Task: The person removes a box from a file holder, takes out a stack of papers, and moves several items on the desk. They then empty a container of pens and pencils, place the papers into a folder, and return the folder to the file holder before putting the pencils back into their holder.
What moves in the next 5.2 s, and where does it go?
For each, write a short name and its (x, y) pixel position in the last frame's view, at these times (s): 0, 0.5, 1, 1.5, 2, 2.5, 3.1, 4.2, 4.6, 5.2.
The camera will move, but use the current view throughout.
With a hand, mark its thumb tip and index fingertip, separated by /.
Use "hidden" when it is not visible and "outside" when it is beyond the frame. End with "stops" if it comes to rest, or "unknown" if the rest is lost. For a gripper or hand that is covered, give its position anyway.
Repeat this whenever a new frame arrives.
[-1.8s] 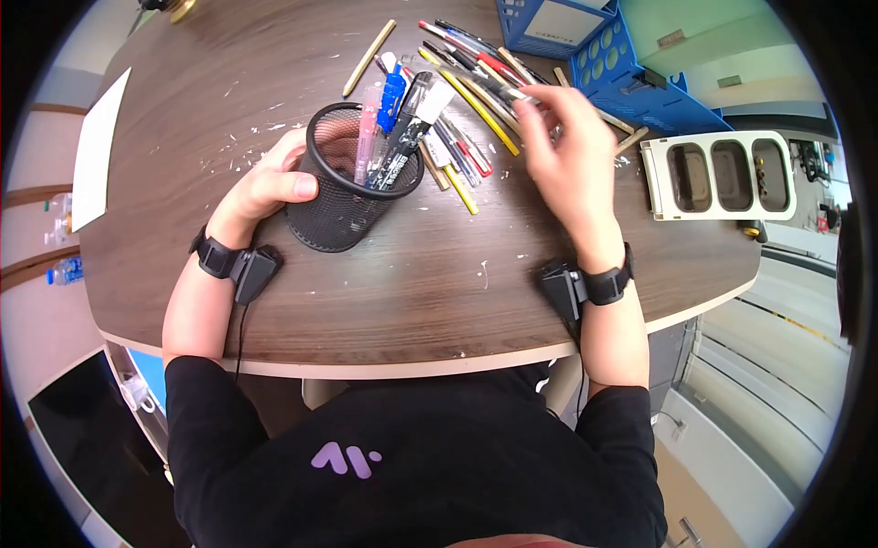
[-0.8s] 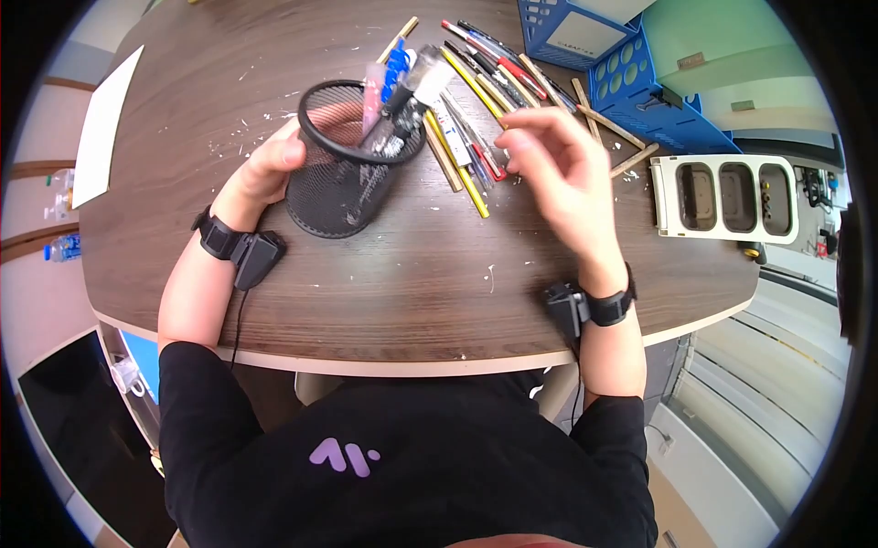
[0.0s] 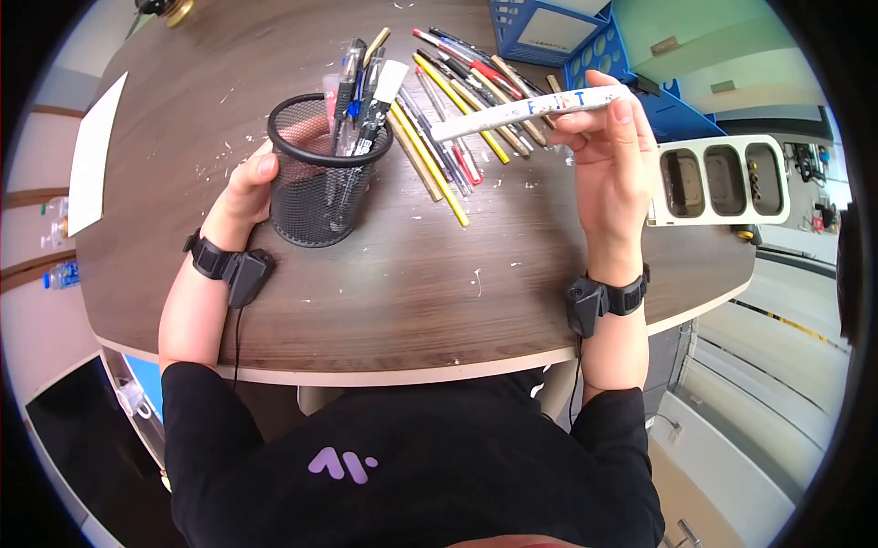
white paint marker: (530, 110) (534, 124) (544, 133) (552, 132) (564, 148) (576, 145) (577, 152) (575, 149) (556, 143) (541, 77)
right hand: (625, 99)/(585, 72) (643, 109)/(579, 61) (640, 115)/(575, 61) (628, 118)/(568, 69) (566, 115)/(557, 83) (626, 100)/(555, 78) (628, 102)/(555, 81) (627, 107)/(593, 116) (627, 94)/(565, 96) (590, 116)/(552, 72)

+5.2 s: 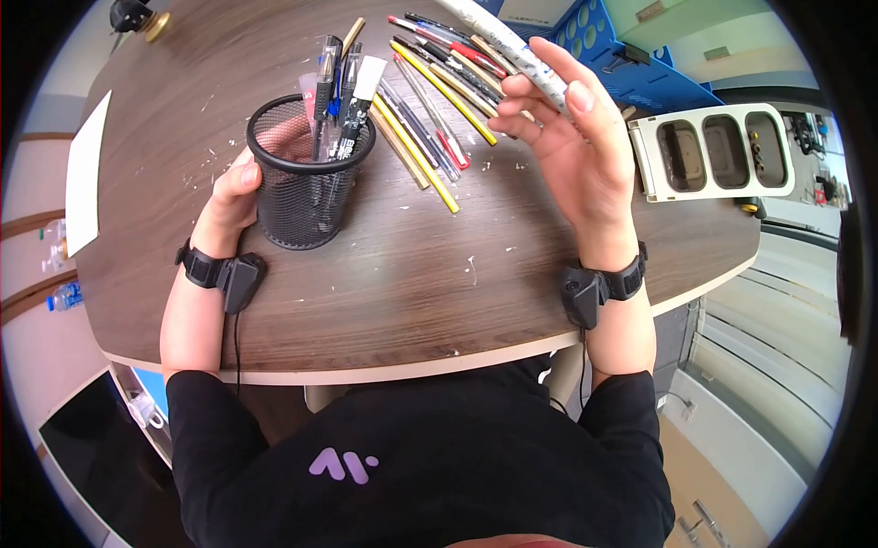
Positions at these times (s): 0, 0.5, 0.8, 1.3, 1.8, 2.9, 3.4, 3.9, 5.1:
black mesh pen cup: (306, 174) (313, 175) (335, 193) (310, 171) (314, 169) (307, 169) (318, 175) (303, 163) (317, 179)
clear pen with black grip: (324, 103) (330, 105) (376, 150) hidden hidden hidden hidden hidden hidden
white paint marker: (510, 47) (554, 89) (453, 152) (316, 114) (324, 114) (315, 109) (332, 117) (294, 98) (301, 118)
clear pen with red cap: (432, 115) (432, 115) (429, 110) (426, 103) (464, 39) (344, 122) (366, 138) (332, 99) (361, 131)
clear blue pen: (423, 130) (423, 130) (423, 130) (423, 130) (423, 130) (438, 110) (431, 126) (347, 100) (385, 136)
yellow pencil: (417, 153) (417, 153) (417, 153) (417, 153) (417, 153) (417, 153) (417, 153) (405, 145) (376, 133)
left hand: (247, 172)/(331, 117) (254, 177)/(332, 118) (292, 224)/(350, 136) (246, 175)/(323, 108) (263, 179)/(326, 105) (250, 169)/(334, 110) (273, 191)/(337, 121) (240, 156)/(331, 110) (269, 191)/(335, 117)
right hand: (572, 86)/(528, 44) (563, 98)/(524, 73) (405, 194)/(408, 151) (459, 146)/(479, 141) (538, 76)/(540, 69) (485, 125)/(495, 121) (509, 114)/(488, 70) (438, 193)/(460, 178) (501, 117)/(469, 86)

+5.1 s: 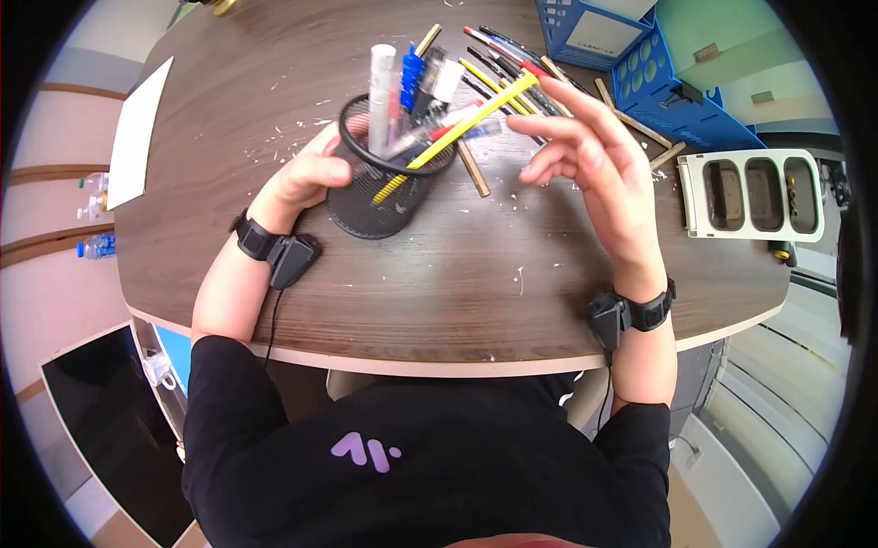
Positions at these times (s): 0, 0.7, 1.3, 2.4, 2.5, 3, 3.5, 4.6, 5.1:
black mesh pen cup: (387, 170) (371, 151) (392, 169) (386, 167) (391, 171) (381, 168) stops
white paint marker: (379, 110) (359, 85) (379, 107) (375, 104) (379, 109) (370, 99) stops
clear pen with red cap: (432, 132) (418, 96) (442, 129) (437, 125) (445, 130) (437, 124) (435, 121) hidden hidden
clear blue pen: (453, 140) (434, 102) (459, 141) hidden hidden hidden hidden hidden hidden
yellow pencil: (453, 134) (376, 103) (401, 117) stops
purple pencil: hidden (509, 83) (475, 131) (459, 137) (453, 149) (459, 133) (458, 127) (468, 137) (463, 129)
yellow pencil: (494, 85) (494, 85) (494, 85) (541, 90) (514, 130) (434, 136) (432, 131) (435, 132) (423, 121)
dark patterned pencil with white end: (525, 94) (525, 94) (525, 94) (525, 94) (525, 94) (525, 94) (538, 100) (513, 115) (460, 117)
left hand: (343, 172)/(408, 114) (316, 125)/(408, 110) (350, 175)/(406, 115) (342, 169)/(402, 115) (348, 178)/(407, 117) (332, 158)/(398, 114) (331, 155)/(399, 111) (343, 169)/(399, 110) (340, 161)/(400, 108)
right hand: (571, 137)/(543, 104) (574, 112)/(577, 111) (598, 118)/(567, 94) (672, 115)/(651, 96) (634, 123)/(614, 107) (585, 135)/(589, 132) (579, 154)/(586, 150) (631, 112)/(587, 88) (568, 131)/(581, 116)

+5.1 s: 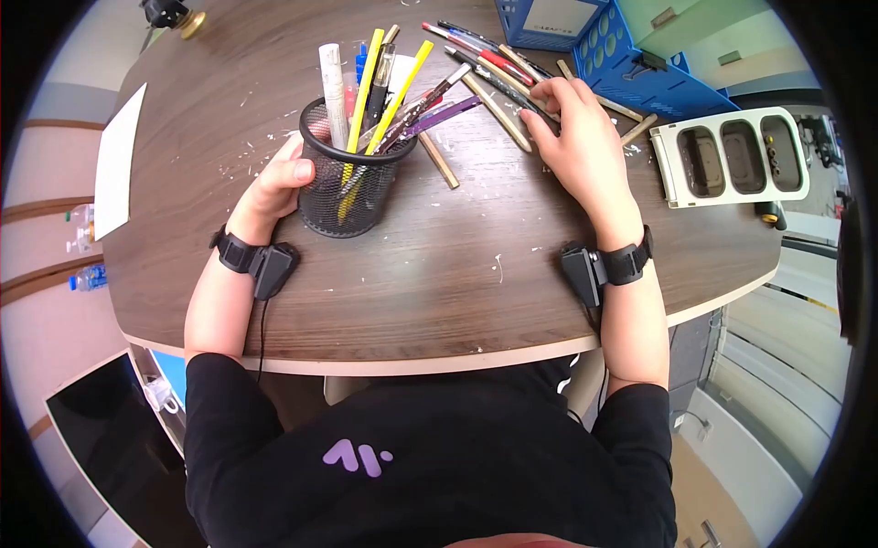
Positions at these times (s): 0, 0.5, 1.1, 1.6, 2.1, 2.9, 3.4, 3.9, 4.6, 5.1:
black mesh pen cup: (351, 169) (351, 168) (360, 173) (333, 154) (339, 169) (362, 183) (365, 183) stops
white paint marker: (335, 105) (334, 105) (342, 111) (313, 83) (323, 89) (345, 116) (351, 117) (352, 122) (349, 119) (358, 116)
clear pen with red cap: hidden hidden hidden hidden (397, 96) hidden hidden (427, 141) hidden hidden
yellow pencil: (358, 121) (359, 122) (370, 121) (336, 89) (346, 108) (377, 122) (381, 129) (383, 134) (378, 133) (386, 134)
purple pencil: (425, 123) (424, 123) (443, 133) (386, 83) (415, 107) (424, 141) (432, 151) (458, 153) (450, 148) (457, 150)
yellow pencil: (387, 121) (386, 119) (402, 123) (360, 92) (363, 112) (395, 134) (398, 145) (401, 146) (401, 141) (403, 139)
dark patterned pencil with white end: (418, 111) (418, 110) (430, 118) (380, 71) (364, 77) (416, 123) (422, 129) (437, 147) (437, 143) (445, 147)
black and gray pen: (499, 84) (498, 74) (432, 123) (359, 100) (338, 104) (364, 144) (369, 143) (371, 148) (369, 141) (378, 141)
red gel pen: (479, 51) (479, 51) (479, 51) (479, 51) (476, 57) (401, 98) (409, 105) (454, 109) (486, 99) (497, 132)
left hand: (304, 167)/(364, 111) (305, 168)/(364, 113) (317, 180)/(367, 115) (275, 137)/(371, 111) (282, 154)/(382, 125) (319, 197)/(375, 136) (323, 196)/(375, 131) (321, 203)/(375, 127) (319, 192)/(373, 129) (331, 191)/(376, 133)
right hand: (532, 114)/(544, 98) (543, 95)/(552, 88) (553, 111)/(520, 72) (525, 108)/(527, 89) (521, 94)/(533, 92) (548, 111)/(522, 78) (485, 128)/(474, 109) (531, 103)/(524, 105) (511, 105)/(518, 95) (524, 119)/(527, 104)

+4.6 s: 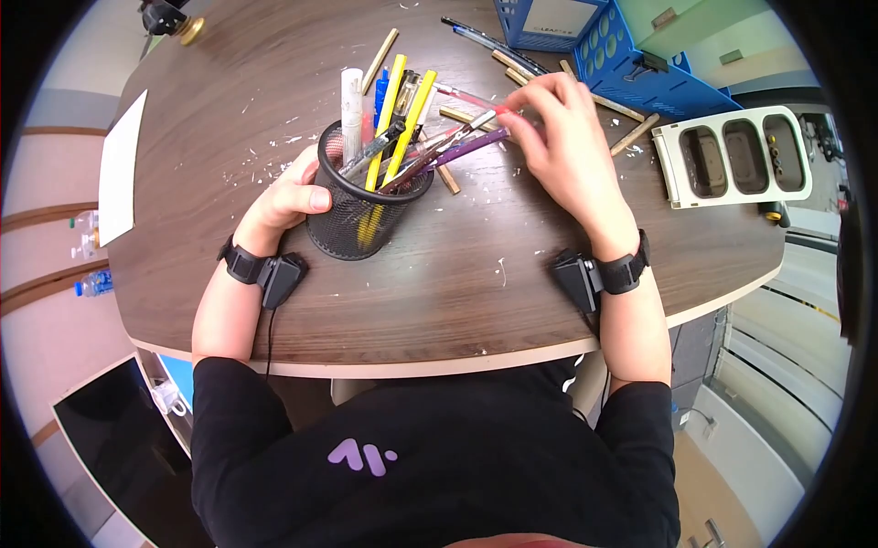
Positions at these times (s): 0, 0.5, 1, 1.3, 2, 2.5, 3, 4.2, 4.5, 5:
black mesh pen cup: (366, 190) (372, 192) (338, 174) (345, 187) (356, 187) (356, 192) (354, 189) (370, 199) (444, 287) (434, 265)
white paint marker: (351, 126) (362, 124) (313, 90) (332, 104) (342, 113) (343, 112) (340, 110) (326, 104) (434, 201) (418, 196)
clear pen with red cap: hidden hidden hidden (410, 129) (420, 142) (425, 150) (421, 144) hidden hidden hidden
yellow pencil: (380, 140) (389, 140) (343, 110) (357, 116) (368, 121) (369, 124) (367, 122) hidden hidden hidden
purple pencil: (453, 153) (459, 156) (400, 99) (418, 138) (429, 150) (437, 157) (432, 153) (420, 134) (490, 206) (504, 179)
yellow pencil: (403, 147) (407, 145) (358, 111) (377, 132) (387, 138) (390, 145) (386, 140) hidden hidden hidden
dark patterned pencil with white end: (439, 149) (446, 153) (381, 89) (398, 110) (410, 122) (418, 129) (412, 124) hidden hidden hidden
black and gray pen: (372, 148) (381, 148) (321, 119) (314, 129) (325, 134) (325, 138) (323, 134) (315, 141) (362, 172) (429, 218)
red gel pen: (487, 104) (505, 142) (352, 104) (352, 111) (362, 118) (363, 120) (361, 118) (353, 108) (393, 140) (454, 194)
blue-gray pen: (498, 51) (498, 51) (498, 51) (495, 63) (564, 32) (406, 153) (396, 146) (384, 131) (466, 217) (463, 204)
black patterned pencil: (499, 47) (499, 47) (499, 47) (499, 47) (499, 47) (499, 47) (498, 67) (427, 100) (502, 207) (521, 175)
left hand: (323, 201)/(375, 135) (335, 200)/(379, 139) (287, 173)/(381, 129) (294, 180)/(383, 135) (309, 187)/(371, 131) (308, 195)/(375, 136) (309, 189)/(370, 132) (316, 216)/(406, 137) (420, 304)/(454, 230) (407, 298)/(444, 192)
right hand: (512, 109)/(519, 99) (525, 126)/(529, 110) (563, 84)/(557, 66) (547, 101)/(547, 89) (615, 75)/(598, 63) (561, 96)/(536, 85) (559, 99)/(564, 94) (495, 210)/(482, 100) (436, 246)/(427, 138) (498, 239)/(473, 82)

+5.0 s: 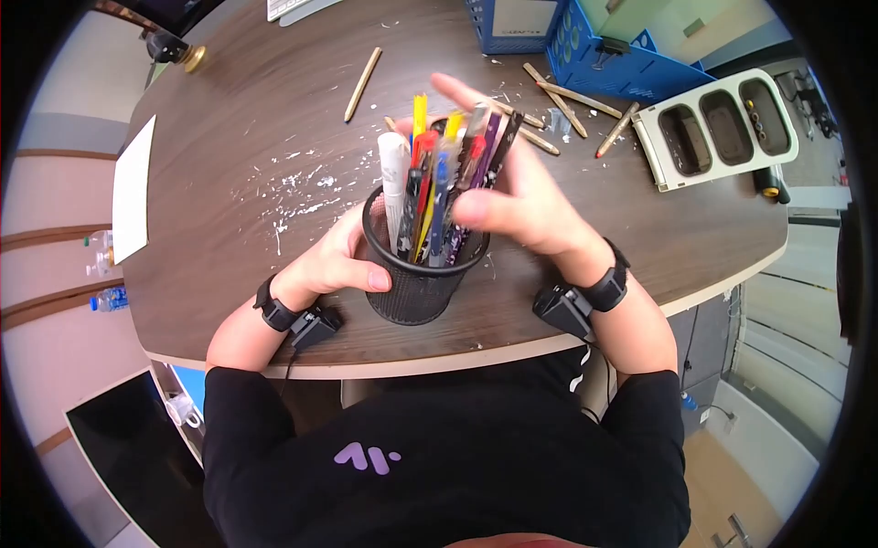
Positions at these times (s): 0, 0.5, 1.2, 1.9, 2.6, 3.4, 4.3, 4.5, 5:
black mesh pen cup: (420, 258) (364, 137) (424, 14) stops
white paint marker: (395, 192) (284, 84) outside stops
purple pencil: (475, 171) (352, 51) hidden hidden hidden hidden hidden hidden hidden
red gel pen: (423, 185) (317, 65) hidden hidden hidden hidden hidden hidden hidden
black patterned pencil: (492, 167) (366, 49) hidden hidden hidden hidden hidden hidden hidden
short wooden pencil: (580, 99) (580, 99) (572, 96) (722, 111) (713, 119) (713, 119) (713, 119) (713, 119) hidden
short wooden pencil with red tip: (616, 130) (616, 130) (616, 130) (616, 130) (621, 118) (721, 117) (734, 140) (734, 140) hidden
short wooden pencil: (556, 100) (556, 100) (556, 100) (556, 100) (556, 100) (556, 100) (667, 98) (720, 99) hidden
left hand: (388, 283)/(425, 190) (353, 150)/(347, 84) (429, 27)/outside (291, 96)/(312, 95) (296, 100)/(315, 100) stops
right hand: (451, 212)/(436, 86) (453, 144)/(446, 105) (570, 105)/(574, 96) (732, 147)/(722, 123) (600, 142)/(609, 117) (717, 122)/(714, 96) (687, 131)/(676, 112) (704, 162)/(717, 135) (710, 137)/(734, 111)

